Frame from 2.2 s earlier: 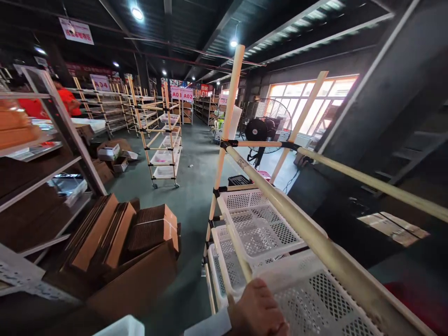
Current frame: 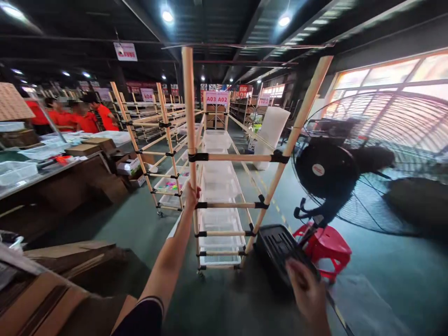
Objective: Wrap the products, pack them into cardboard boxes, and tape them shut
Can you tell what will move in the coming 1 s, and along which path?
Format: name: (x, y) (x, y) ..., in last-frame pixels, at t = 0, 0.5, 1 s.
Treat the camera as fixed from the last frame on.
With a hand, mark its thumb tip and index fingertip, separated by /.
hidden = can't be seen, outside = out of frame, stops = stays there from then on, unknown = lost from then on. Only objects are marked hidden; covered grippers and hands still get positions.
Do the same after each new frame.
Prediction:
wheeled pipe cart with white baskets: (223, 191) (218, 165) (226, 150)
left hand: (188, 178)/(199, 189) (181, 171)/(185, 176) (200, 151)/(206, 155)
right hand: (284, 265)/(286, 259) (246, 176)/(247, 182) (250, 151)/(252, 156)

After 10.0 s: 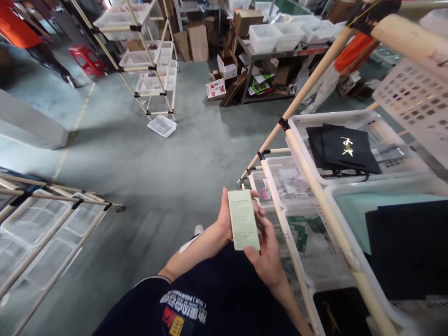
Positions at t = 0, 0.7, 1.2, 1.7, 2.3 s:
pale green Clinique box: (244, 219) (256, 222) (253, 213) (261, 212) (270, 223)
left hand: (223, 186)/(256, 196) (246, 205)/(252, 184) (244, 187)/(249, 197) unknown
right hand: (244, 240)/(253, 213) (269, 228)/(251, 221) (267, 225)/(243, 222) (270, 220)/(257, 217) (266, 240)/(266, 233)

